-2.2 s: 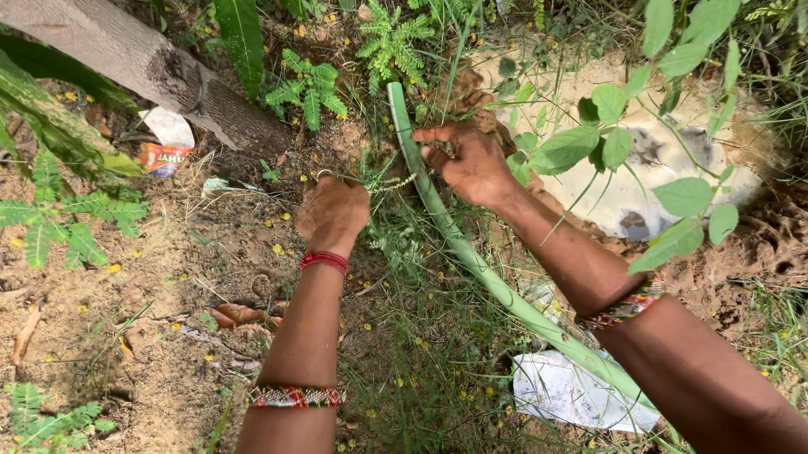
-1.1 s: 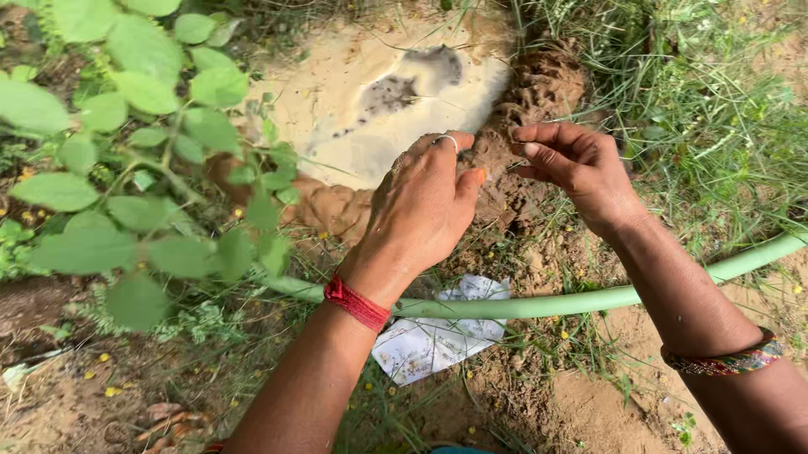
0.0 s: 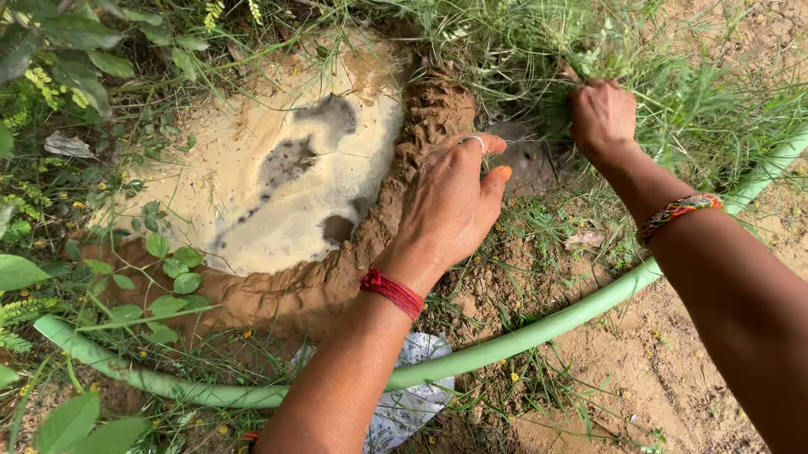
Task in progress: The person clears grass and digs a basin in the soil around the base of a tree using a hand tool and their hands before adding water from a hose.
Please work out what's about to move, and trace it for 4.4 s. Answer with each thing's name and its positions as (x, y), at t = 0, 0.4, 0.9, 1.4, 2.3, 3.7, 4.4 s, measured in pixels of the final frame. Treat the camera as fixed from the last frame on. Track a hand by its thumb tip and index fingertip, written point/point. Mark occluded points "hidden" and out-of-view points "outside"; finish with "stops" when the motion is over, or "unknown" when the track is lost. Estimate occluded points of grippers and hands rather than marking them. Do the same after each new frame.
rusty hand hoe with wooden handle: (524, 149) (524, 149) (524, 149) (521, 157) (303, 352) (181, 387) outside
left hand: (499, 173)/(494, 148) (502, 171)/(497, 147) (502, 168)/(499, 146) (496, 197)/(476, 155) (317, 225)/(292, 204) (209, 285)/(185, 259) (145, 404)/(121, 365)
right hand: (585, 109)/(586, 108) (621, 94)/(591, 75) (517, 116)/(532, 117) (521, 136)/(555, 119) (664, 91)/(679, 92) (563, 149)/(569, 157) (162, 277)/(196, 170)

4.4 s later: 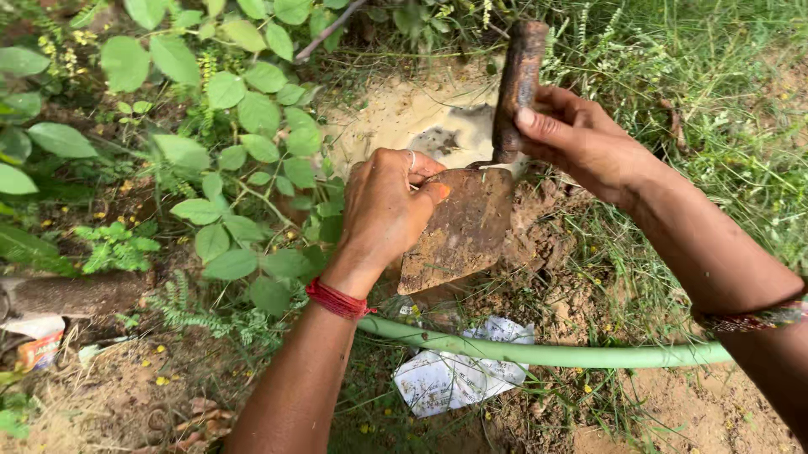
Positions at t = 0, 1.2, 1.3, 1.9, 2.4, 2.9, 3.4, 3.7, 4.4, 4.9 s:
rusty hand hoe with wooden handle: (470, 195) outside outside (45, 381) (114, 337) (125, 342) (139, 353) (100, 317) (66, 304) (139, 334)
bunch of grass and weeds: (227, 325) (227, 325) (227, 325) (292, 357) (276, 384) (313, 396) (312, 410) (315, 406) (308, 409) (307, 415)
left hand: (445, 187)/(437, 168) (125, 377)/(113, 398) (156, 344)/(150, 374) (235, 339)/(223, 351) (213, 364)/(205, 383) (258, 386)/(265, 391) (264, 413)/(262, 408) (264, 407)/(265, 404) (261, 420)/(258, 408) (267, 425)/(268, 423)
right hand: (516, 113)/(512, 91) outside/(11, 335) outside/(36, 325) (107, 250)/(125, 292) (147, 210)/(155, 258) (109, 233)/(137, 275) (124, 231)/(144, 275) (129, 222)/(144, 266) (127, 239)/(139, 287) (135, 220)/(157, 267)

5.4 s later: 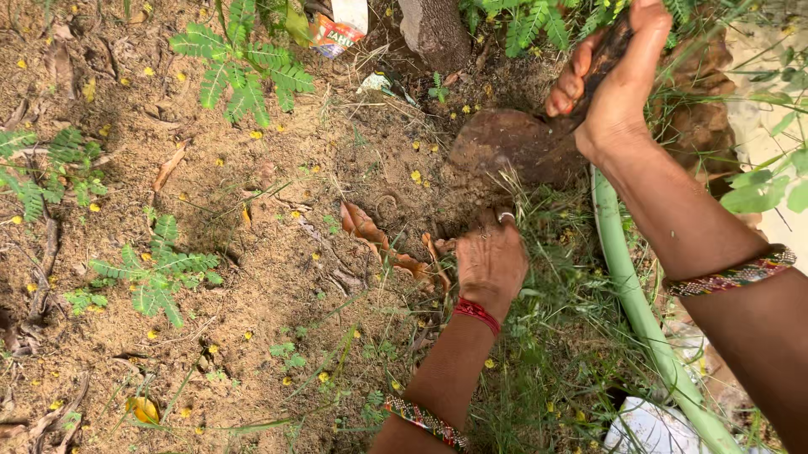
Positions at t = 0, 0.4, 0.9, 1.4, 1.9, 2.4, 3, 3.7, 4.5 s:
rusty hand hoe with wooden handle: (537, 141) (576, 78) (586, 93) (568, 99) (578, 98) (568, 111) (517, 131) (551, 163) (537, 124)
bunch of grass and weeds: (537, 284) (558, 274) (492, 253) (533, 298) (535, 310) (512, 293) (530, 299) (540, 305) (535, 312)
left hand: (511, 245)/(497, 218) (557, 248)/(543, 179) (433, 210)/(432, 211) (546, 288)/(553, 195) (538, 263)/(535, 262) (502, 286)/(485, 235) (509, 284)/(493, 256) (499, 313)/(499, 268) (482, 315)/(482, 285)
right hand: (661, 18)/(598, 82) outside/(703, 28) outside/(701, 39) outside/(674, 39) outside/(685, 48) outside/(659, 47) outside/(591, 48) (671, 31)/(609, 90) (642, 10)/(606, 58)

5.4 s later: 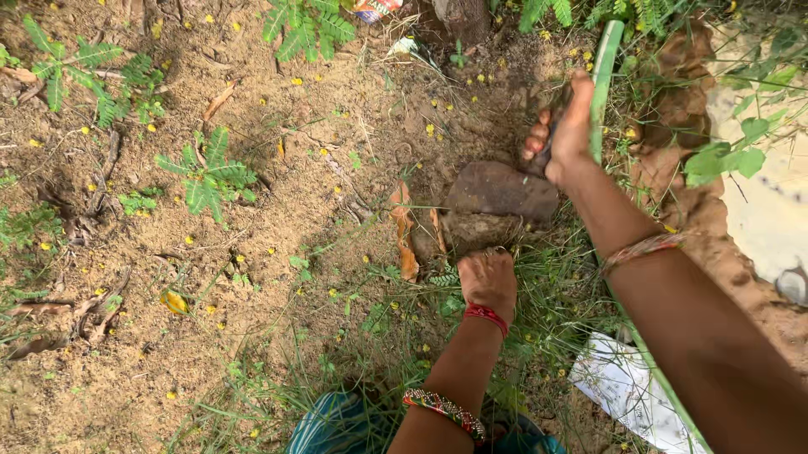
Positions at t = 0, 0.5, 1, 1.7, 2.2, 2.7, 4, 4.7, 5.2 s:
rusty hand hoe with wooden handle: (515, 187) (561, 10) (561, 103) outside (360, 57) (408, 58) outside outside outside
bunch of grass and weeds: (520, 284) (518, 285) (477, 187) (437, 231) (438, 214) (386, 175) (444, 162) (381, 99) (376, 126)
small feathery-leaved weed: (308, 23) (308, 23) (308, 23) (308, 23) (308, 23) (308, 23) (308, 23) outside (284, 80)
left hand: (497, 278)/(490, 279) (490, 272)/(489, 287) (454, 173)/(451, 167) (422, 225)/(406, 185) (422, 190)/(418, 187) (361, 163)/(372, 146) (441, 137)/(438, 142) (358, 70)/(354, 68) (368, 119)/(362, 112)
right hand: (598, 69)/(571, 93) outside outside/(641, 44) outside outside/(488, 10) (561, 26)/(526, 68) outside (568, 31)/(548, 70) outside

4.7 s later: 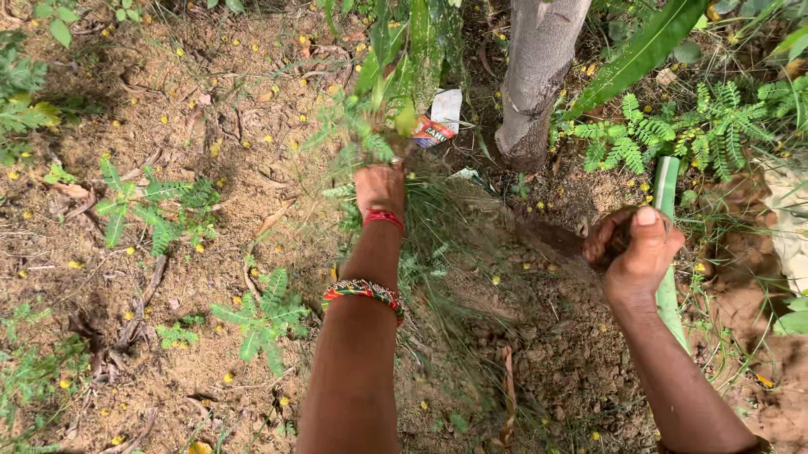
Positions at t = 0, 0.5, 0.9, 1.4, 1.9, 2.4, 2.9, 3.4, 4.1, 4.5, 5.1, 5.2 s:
rusty hand hoe with wooden handle: (562, 242) (245, 62) (344, 136) (508, 234) (572, 171) (637, 289) (620, 274) stops
bunch of grass and weeds: (417, 214) (411, 241) (427, 269) (461, 298) (466, 299) (447, 284) (442, 269) (453, 279) (462, 276) (469, 278) (430, 235) (429, 237)
crumpled white and green wrapper: (467, 177) (467, 177) (467, 177) (467, 177) (467, 177) (467, 177) (470, 192) (506, 231) (550, 212) (518, 247) (444, 198) (440, 197)
small feathery-leaved weed: (357, 136) (339, 221) hidden hidden hidden hidden hidden hidden hidden hidden hidden hidden
left hand: (395, 188)/(390, 184) (403, 234)/(396, 226) (433, 269)/(425, 259) (462, 299)/(463, 289) (455, 310)/(458, 298) (436, 292)/(437, 292) (421, 266)/(422, 265) (440, 276)/(448, 248) (451, 274)/(471, 248) (442, 252)/(462, 222) (414, 236)/(414, 218) (414, 236)/(413, 218)
right hand: (650, 207)/(617, 230) (498, 58)/(470, 96) (426, 76)/(417, 102) (562, 197)/(554, 225) (735, 133)/(625, 169) (602, 151)/(591, 191) (470, 201)/(474, 174) (547, 239)/(535, 232) (580, 201)/(574, 195) (519, 217)/(508, 210) (427, 166)/(425, 112) (420, 167)/(435, 118)

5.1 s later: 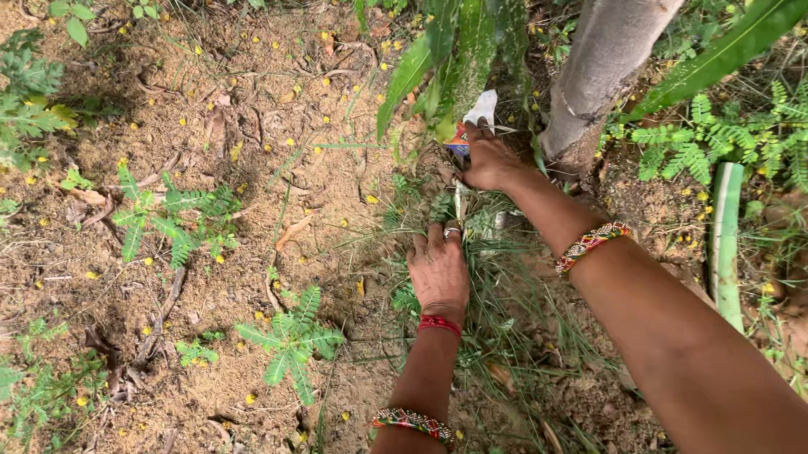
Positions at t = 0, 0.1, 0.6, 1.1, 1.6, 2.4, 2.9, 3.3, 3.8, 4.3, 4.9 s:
bunch of grass and weeds: (467, 252) (466, 254) (471, 248) (448, 235) (284, 303) outside outside outside outside outside hidden
crumpled white and green wrapper: (486, 214) (481, 213) (462, 210) (415, 196) (163, 272) outside hidden hidden hidden hidden hidden
torn orange and white packet: (472, 126) (471, 126) (487, 164) (495, 173) (250, 226) outside outside hidden hidden hidden hidden
left hand: (449, 253)/(449, 234) (449, 254)/(449, 233) (443, 248)/(443, 244) (405, 248)/(401, 243) (220, 332)/(209, 311) outside outside unknown
right hand: (464, 175)/(465, 115) (456, 175)/(474, 121) (501, 191)/(496, 192) (464, 286)/(499, 205) (285, 386)/(293, 249) outside outside outside outside outside (474, 301)/(464, 274)

